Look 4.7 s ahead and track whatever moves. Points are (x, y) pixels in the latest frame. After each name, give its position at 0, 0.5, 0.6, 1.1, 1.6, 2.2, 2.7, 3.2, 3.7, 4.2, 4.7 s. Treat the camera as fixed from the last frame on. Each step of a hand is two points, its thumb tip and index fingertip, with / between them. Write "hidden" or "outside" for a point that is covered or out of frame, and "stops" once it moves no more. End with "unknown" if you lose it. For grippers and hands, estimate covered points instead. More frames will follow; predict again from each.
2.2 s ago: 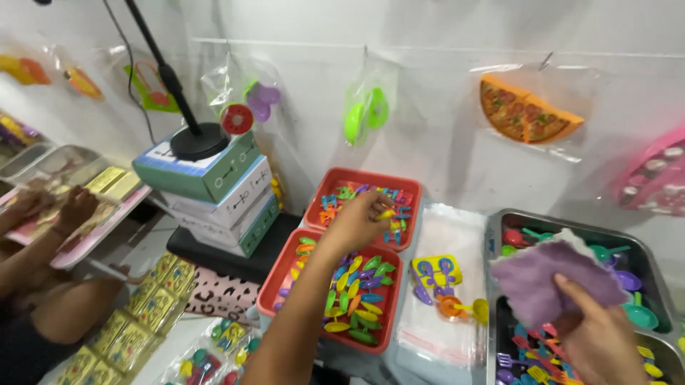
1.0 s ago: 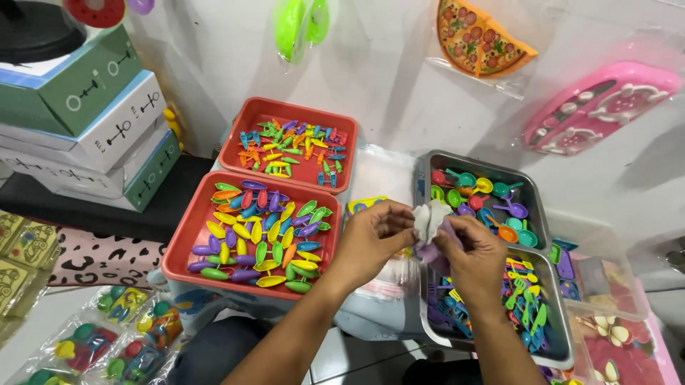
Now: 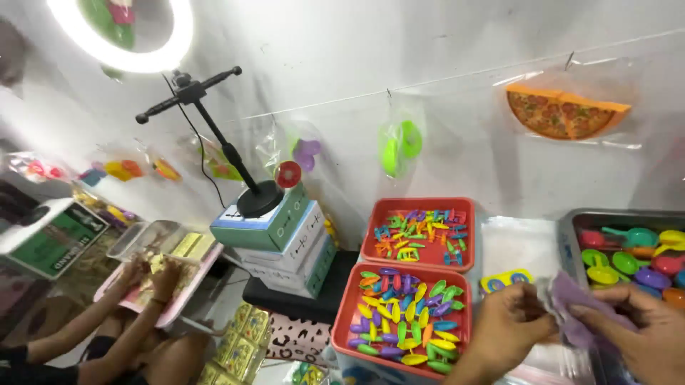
purple cloth: (573, 308) (520, 277) (523, 277) (557, 261) (545, 273) (550, 281) (547, 282) (583, 251) (568, 253) (548, 255) (549, 259)
small yellow two-pronged toy piece: hidden hidden hidden (506, 249) hidden hidden hidden (477, 251) (468, 263) stops
left hand: (549, 324)/(543, 310) (506, 289)/(495, 267) (512, 290)/(502, 267) (503, 263)/(493, 243) (510, 286)/(526, 261) (519, 285)/(522, 250) (513, 285)/(518, 275) (462, 262)/(459, 254) (448, 247)/(444, 227) (367, 289)/(366, 264) (357, 268)/(352, 258)
right hand: (583, 316)/(586, 304) (526, 280)/(527, 262) (525, 282)/(532, 267) (560, 269)/(546, 258) (539, 276)/(549, 257) (542, 280)/(542, 265) (544, 284)/(542, 275) (684, 242)/(592, 223) (621, 251)/(592, 237) (568, 255)/(559, 244) (568, 259)/(562, 251)

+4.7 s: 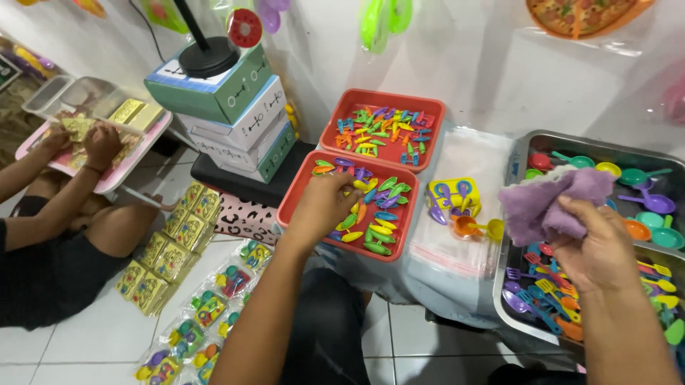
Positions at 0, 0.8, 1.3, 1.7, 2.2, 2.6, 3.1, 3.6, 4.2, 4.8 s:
purple cloth: (551, 203) (535, 204) (562, 195) (518, 198) (520, 211) (524, 228) (525, 216) (528, 223) (557, 198) (532, 223)
small purple toy piece: hidden hidden (427, 180) (487, 190) hidden hidden hidden hidden (494, 187) hidden
left hand: (357, 197)/(353, 188) (398, 215)/(389, 192) (428, 188)/(421, 180) (497, 206)/(495, 184) (494, 210)/(503, 195) (495, 215)/(505, 222) (481, 215)/(508, 200) (492, 220)/(515, 197) (481, 193)/(483, 181) (499, 215)/(509, 200)
right hand: (570, 204)/(566, 196) (563, 201)/(554, 193) (590, 197)/(580, 189) (545, 206)/(518, 176) (518, 217)/(517, 220) (520, 226)/(527, 228) (522, 218)/(525, 211) (526, 215)/(524, 218) (578, 200)/(559, 190) (530, 224)/(537, 197)

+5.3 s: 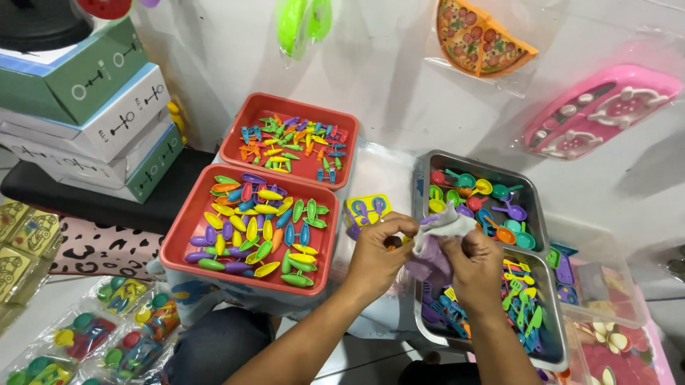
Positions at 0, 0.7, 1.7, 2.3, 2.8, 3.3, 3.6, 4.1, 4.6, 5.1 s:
purple cloth: (439, 242) (451, 226) (445, 243) (425, 170) stops
small purple toy piece: hidden (419, 204) hidden (377, 238) (377, 238) hidden hidden hidden hidden hidden
clear plastic bag: hidden hidden hidden hidden hidden hidden hidden hidden (372, 255) (382, 244)
yellow toy pan: (409, 244) (409, 244) (409, 244) (409, 244) (409, 244) (401, 241) (410, 230) stops
orange toy pan: (383, 245) (383, 245) (383, 245) (383, 245) (383, 245) (383, 245) (383, 245) (382, 236) (381, 228) (380, 219)
left hand: (424, 244)/(423, 236) (410, 217)/(409, 206) (422, 264)/(418, 241) (362, 233)/(366, 193) (357, 236)/(367, 204) (353, 237)/(359, 201) (352, 246)/(360, 203) (354, 257)/(360, 198) (358, 243)/(377, 226) (362, 231)/(367, 230)
right hand: (439, 234)/(438, 255) (479, 214)/(468, 218) (451, 271)/(450, 250) (448, 163)/(459, 146) (389, 256)/(393, 239) (401, 248)/(388, 234) (396, 235)/(390, 219) (378, 240)/(376, 229) (381, 259)/(380, 251) (388, 230)/(386, 219)

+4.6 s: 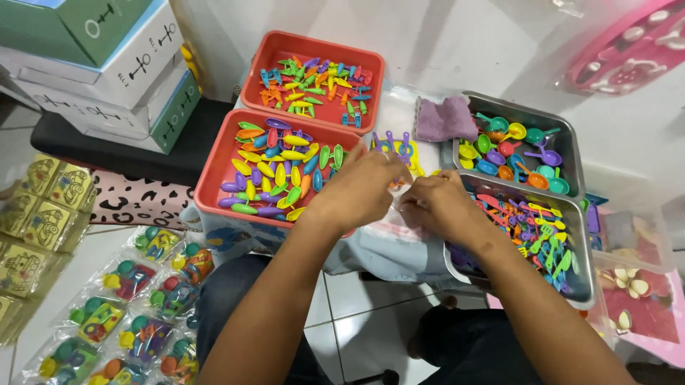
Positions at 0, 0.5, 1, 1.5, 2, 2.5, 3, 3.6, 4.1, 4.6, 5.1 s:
yellow toy stove: (394, 152) (394, 152) (394, 152) (394, 152) (394, 152) (394, 152) (394, 152) (394, 152) (403, 136) (480, 107) (451, 144)
clear plastic bag: (398, 209) (407, 198) (404, 175) (442, 218) (423, 257) (418, 225) (401, 247) (384, 212) (377, 208) (358, 236) (381, 245)
orange toy pan: (407, 179) (406, 172) (402, 169) stops
left hand: (385, 197)/(404, 179) (387, 186)/(393, 184) (401, 159)/(399, 148) (340, 143)/(366, 150) (392, 188)/(393, 201) (412, 163)/(413, 148) (426, 197)/(433, 187) (380, 159)/(385, 154) (386, 157)/(393, 156) (385, 169)/(390, 163) (422, 182)/(422, 177)
right hand: (406, 214)/(405, 206) (415, 183)/(412, 172) (411, 181)/(407, 171) (486, 181)/(403, 203) (465, 211)/(409, 227) (418, 218)/(419, 207) (443, 189)/(446, 178) (424, 172)/(422, 128) (425, 167)/(415, 104) (482, 155)/(542, 82) (436, 190)/(455, 141)

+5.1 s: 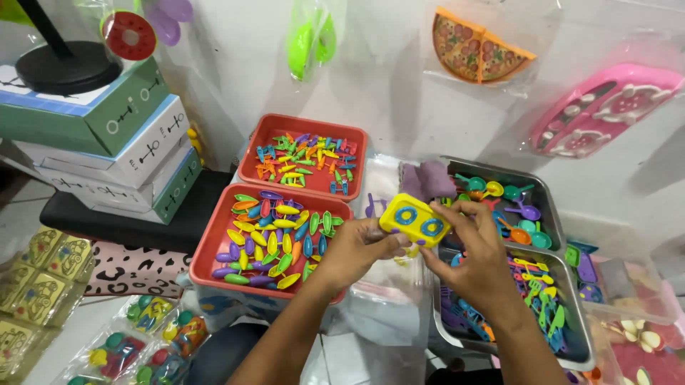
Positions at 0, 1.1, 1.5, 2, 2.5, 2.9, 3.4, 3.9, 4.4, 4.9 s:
yellow toy stove: (415, 220) (457, 220) (449, 223) (448, 231) (439, 239) (440, 243) (436, 245) (427, 249) (428, 254) (421, 248)
clear plastic bag: (372, 305) (399, 305) (396, 303) (396, 304) (396, 303) (399, 303) (405, 300) stops
left hand: (405, 243)/(406, 237) (419, 267)/(422, 248) (420, 260)/(420, 245) (420, 261)/(420, 244) (423, 260)/(423, 252) (422, 258)/(423, 253) (418, 258)/(417, 256) (419, 252)/(413, 251) (419, 256)/(415, 256) (417, 242)/(420, 226)
right hand: (420, 248)/(430, 205) (463, 225)/(466, 209) (452, 228)/(461, 207) (451, 229)/(454, 212) (441, 237)/(441, 219) (445, 236)/(458, 197) (417, 267)/(422, 227) (423, 261)/(431, 235) (411, 266)/(418, 224) (436, 243)/(443, 218)

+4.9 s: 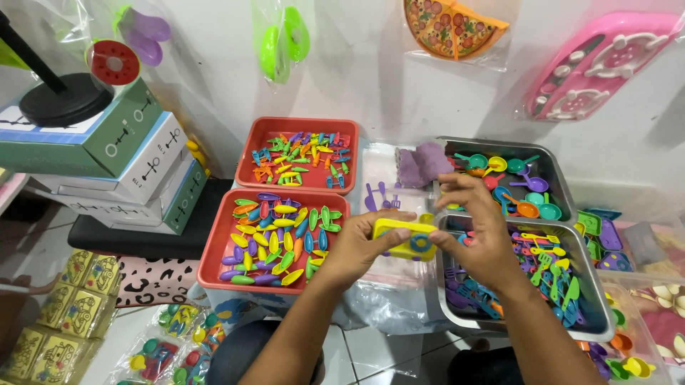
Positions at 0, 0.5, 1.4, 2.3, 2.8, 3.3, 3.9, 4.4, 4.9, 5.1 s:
yellow toy stove: (406, 240) (405, 236) (422, 243) (420, 233) (407, 247) (398, 253) (389, 266) (391, 296) (385, 291) (383, 292)
clear plastic bag: (401, 287) (397, 290) (410, 280) (407, 267) (400, 247) (395, 232) (395, 232) (393, 243) stops
left hand: (409, 232)/(412, 216) (402, 223)/(408, 214) (414, 269)/(418, 244) (407, 235)/(412, 230) (402, 228)/(404, 224) (390, 215)/(397, 214) (388, 210)/(396, 211) (381, 207)/(385, 189) (371, 204)/(379, 197) (372, 204)/(381, 197)
right hand: (424, 232)/(431, 205) (430, 234)/(428, 222) (438, 232)/(443, 227) (432, 236)/(434, 226) (420, 255)/(414, 215) (409, 270)/(404, 235) (398, 289)/(384, 252) (407, 292)/(393, 278) (434, 225)/(431, 211) (428, 235)/(421, 219)

